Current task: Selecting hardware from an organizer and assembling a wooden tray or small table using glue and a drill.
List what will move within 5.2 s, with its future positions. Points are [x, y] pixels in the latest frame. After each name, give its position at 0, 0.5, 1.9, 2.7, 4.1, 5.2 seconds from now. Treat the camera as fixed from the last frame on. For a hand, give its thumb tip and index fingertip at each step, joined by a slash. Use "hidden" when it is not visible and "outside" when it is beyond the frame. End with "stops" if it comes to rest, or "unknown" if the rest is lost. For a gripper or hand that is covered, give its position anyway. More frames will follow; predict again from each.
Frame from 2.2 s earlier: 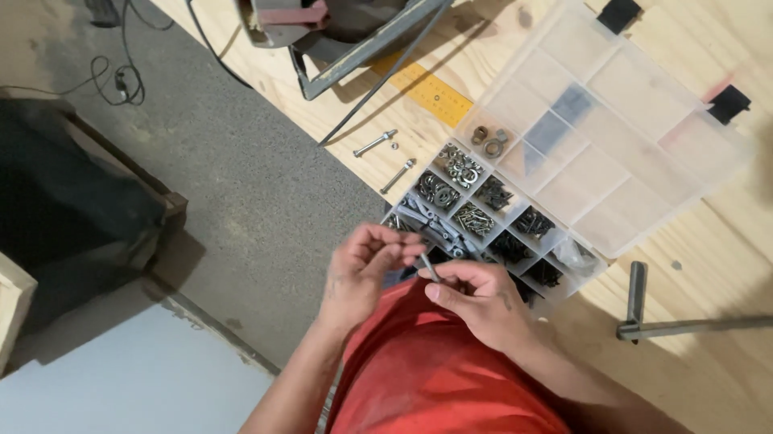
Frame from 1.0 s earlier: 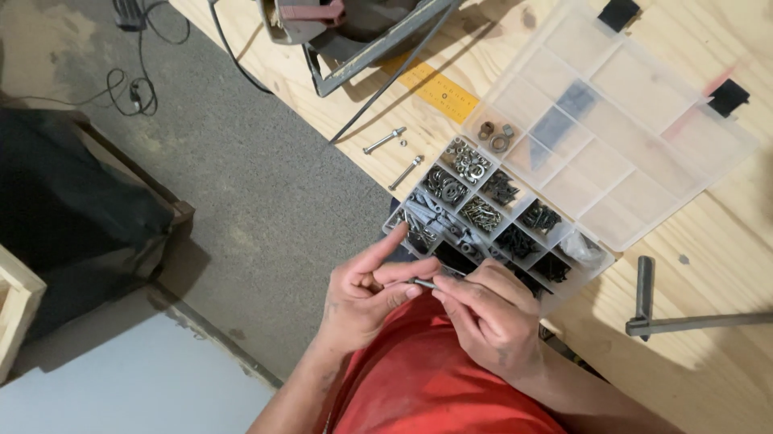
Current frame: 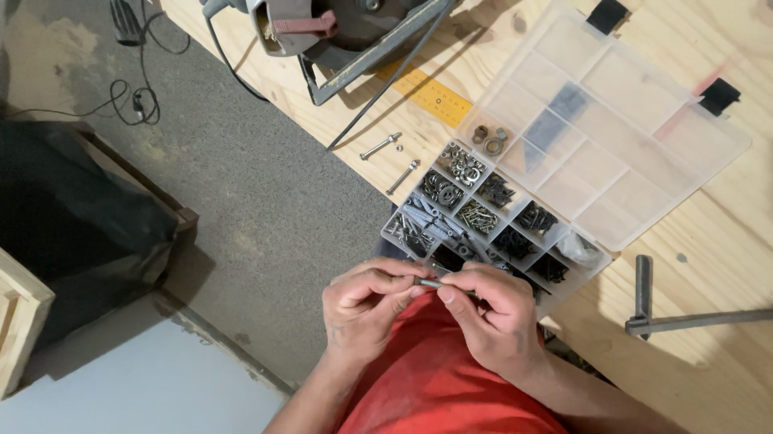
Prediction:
left hand: [422, 292]/[419, 292] [421, 300]/[423, 297] [411, 282]/[388, 231] [409, 290]/[373, 224] [415, 299]/[419, 287] [406, 288]/[417, 275]
right hand: [441, 292]/[439, 285] [447, 293]/[443, 329] [429, 279]/[430, 274] [434, 278]/[432, 273] [438, 277]/[440, 285] [414, 293]/[427, 297]

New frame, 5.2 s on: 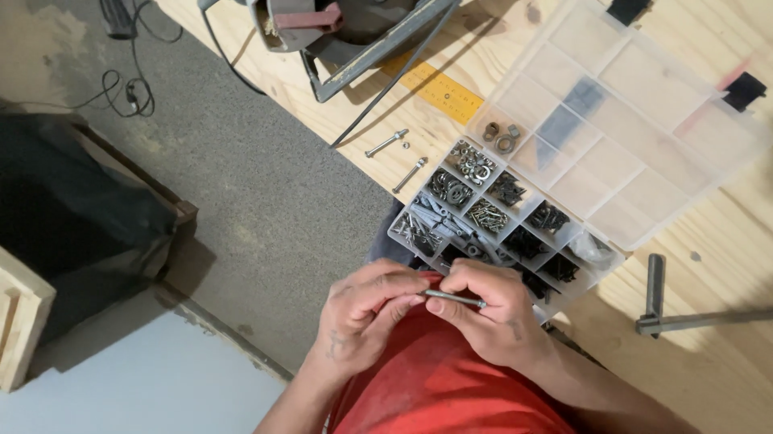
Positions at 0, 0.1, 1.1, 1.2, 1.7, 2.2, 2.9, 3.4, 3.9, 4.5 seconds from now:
long steel bolt: [454, 298] [450, 299] [446, 293] [446, 292] [442, 290] [447, 281] [425, 243] [420, 245] [514, 245] [685, 317]
left hand: [419, 298]/[430, 283] [419, 299]/[429, 282] [433, 296]/[436, 277] [435, 294]/[440, 279] [436, 299]/[443, 283] [439, 287]/[447, 272] [414, 243]/[428, 236] [396, 222]/[390, 238] [391, 172]/[392, 168] [376, 159]/[413, 142]
right hand: [426, 302]/[439, 304] [424, 306]/[434, 305] [444, 302]/[442, 294] [444, 301]/[442, 285] [445, 293]/[449, 286] [453, 281]/[459, 309] [433, 242]/[435, 270] [407, 246]/[414, 245] [505, 227]/[506, 233] [677, 304]/[682, 311]

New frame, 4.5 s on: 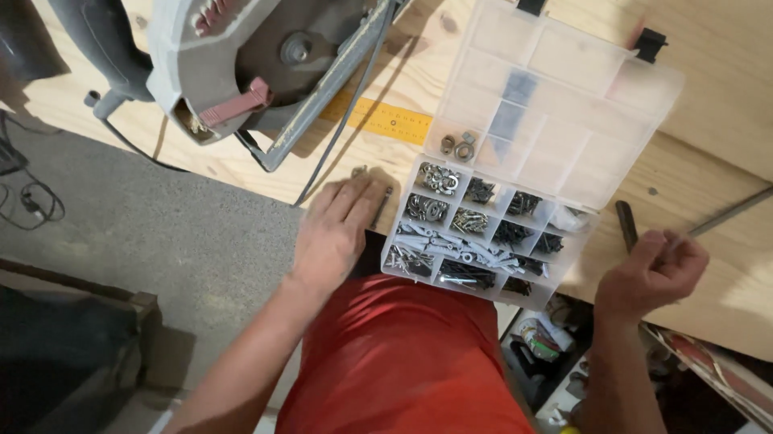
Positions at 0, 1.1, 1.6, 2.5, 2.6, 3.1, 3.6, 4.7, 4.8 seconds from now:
long steel bolt: [672, 245] [648, 224] [647, 221] [646, 221] [645, 221] [643, 221] hidden [478, 280] [480, 284]
left hand: [348, 210]/[379, 183] [445, 227]/[413, 182] [426, 226]/[425, 188] [409, 200]/[421, 203] [408, 200]/[421, 212] [405, 192]/[426, 203] [445, 201]/[442, 203] [452, 287]/[453, 278] [453, 290]/[452, 284]
right hand: [661, 235]/[667, 240] [647, 210]/[645, 218] [643, 206]/[643, 218] [643, 210]/[641, 216] [642, 210]/[641, 216] [637, 208]/[640, 217] [674, 219]/[660, 231] [479, 284]/[486, 276] [483, 286]/[488, 280]

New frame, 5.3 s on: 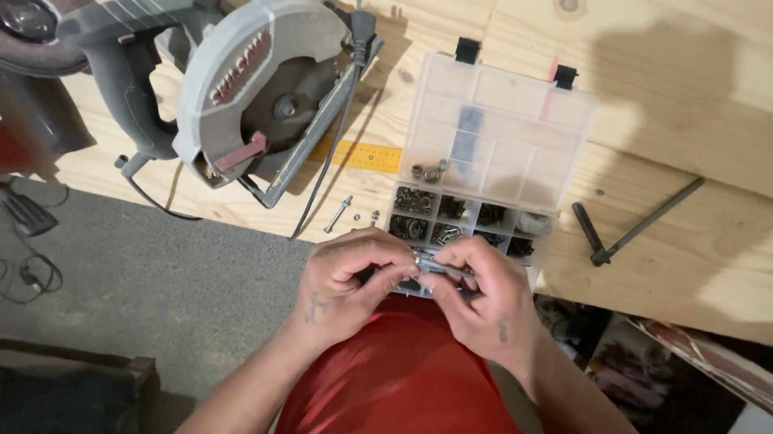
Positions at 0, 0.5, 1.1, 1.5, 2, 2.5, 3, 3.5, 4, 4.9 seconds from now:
long steel bolt: [444, 268] [405, 284] [400, 292] [400, 291] [396, 299] [391, 300] [390, 308] [415, 313] [432, 317] [330, 214]
large silver nut: [418, 259] [397, 285] [386, 290] [389, 289] [384, 301] [381, 301] [399, 309] [416, 317] [461, 321] hidden
left hand: [417, 270]/[416, 267] [394, 290]/[405, 279] [374, 285]/[391, 265] [377, 295]/[390, 268] [360, 302]/[376, 312] [370, 301]/[383, 299] [383, 314]/[388, 308] [392, 341]/[393, 336] [416, 349]/[418, 341] [340, 255]/[347, 251]
right hand: [422, 278]/[437, 268] [403, 293]/[408, 297] [403, 297]/[412, 303] [403, 301]/[408, 299] [397, 307]/[401, 304] [394, 307]/[402, 312] [392, 314]/[398, 316] [423, 322]/[420, 323] [455, 338]/[457, 321] [377, 274]/[377, 268]

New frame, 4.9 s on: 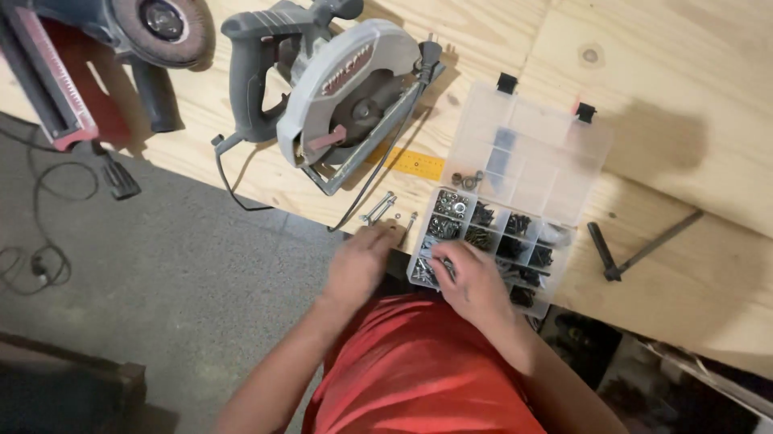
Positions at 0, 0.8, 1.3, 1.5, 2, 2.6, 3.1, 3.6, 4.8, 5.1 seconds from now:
long steel bolt: [383, 210] [383, 210] [383, 210] [383, 210] [383, 210] [383, 210] [385, 206] [383, 204] [402, 223] [393, 197]
steel bolt with nut: [377, 206] [377, 206] [377, 206] [377, 206] [377, 206] [377, 206] hidden hidden [403, 221] [394, 196]
steel bolt with nut: [407, 229] [407, 229] [407, 229] [407, 229] [407, 229] [407, 229] hidden hidden [411, 226] [402, 197]
left hand: [393, 243]/[400, 240] [405, 234]/[413, 223] [450, 211]/[455, 211] [412, 207]/[410, 205] [404, 245]/[401, 240] [355, 222]/[356, 217] [390, 224]/[378, 202] [385, 224]/[374, 209] [414, 223]/[412, 221] [404, 205]/[409, 201]
right hand: [429, 259]/[429, 255] [438, 285]/[441, 281] [485, 270]/[482, 267] [524, 250]/[514, 252] [495, 255]/[491, 247] [496, 261]/[487, 250] [487, 270]/[481, 262] [503, 285]/[496, 275] [505, 283]/[503, 266] [520, 276]/[515, 261]

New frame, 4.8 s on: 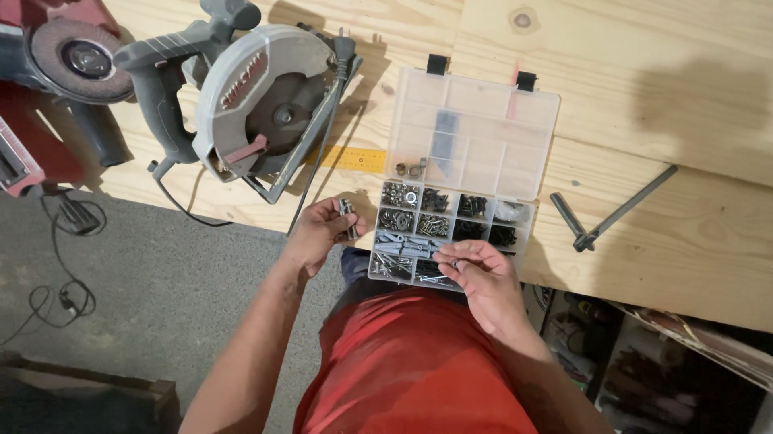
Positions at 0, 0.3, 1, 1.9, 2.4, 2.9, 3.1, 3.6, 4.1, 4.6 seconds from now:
long steel bolt: [348, 218] [343, 193] hidden hidden hidden [343, 229] [346, 234] [346, 235] [349, 236] [315, 232]
steel bolt with nut: [343, 216] [339, 192] hidden hidden hidden [334, 225] [336, 231] [337, 234] [339, 235] [302, 232]
steel bolt with nut: [353, 219] [347, 192] hidden hidden hidden [352, 229] [355, 234] [356, 234] [359, 232] [336, 228]
clear plastic hardware organizer with lid: [459, 189] [459, 189] [459, 189] [459, 189] [459, 189] [459, 189] [459, 189] [459, 189] [464, 183] [447, 225]
left hand: [356, 216]/[354, 215] [352, 199]/[358, 194] [390, 180]/[398, 175] [408, 178]/[406, 172] [383, 197]/[391, 189] [354, 222]/[360, 202] [354, 233]/[365, 206] [351, 244]/[364, 211] [355, 240]/[370, 207] [326, 235]/[323, 211]
right hand: [457, 265]/[454, 248] [469, 256]/[462, 242] [479, 229]/[469, 223] [416, 175]/[416, 168] [389, 170]/[397, 167] [402, 203]/[401, 200] [411, 201]/[408, 201] [411, 202]/[404, 184] [530, 152]/[555, 123] [574, 212]/[573, 201]

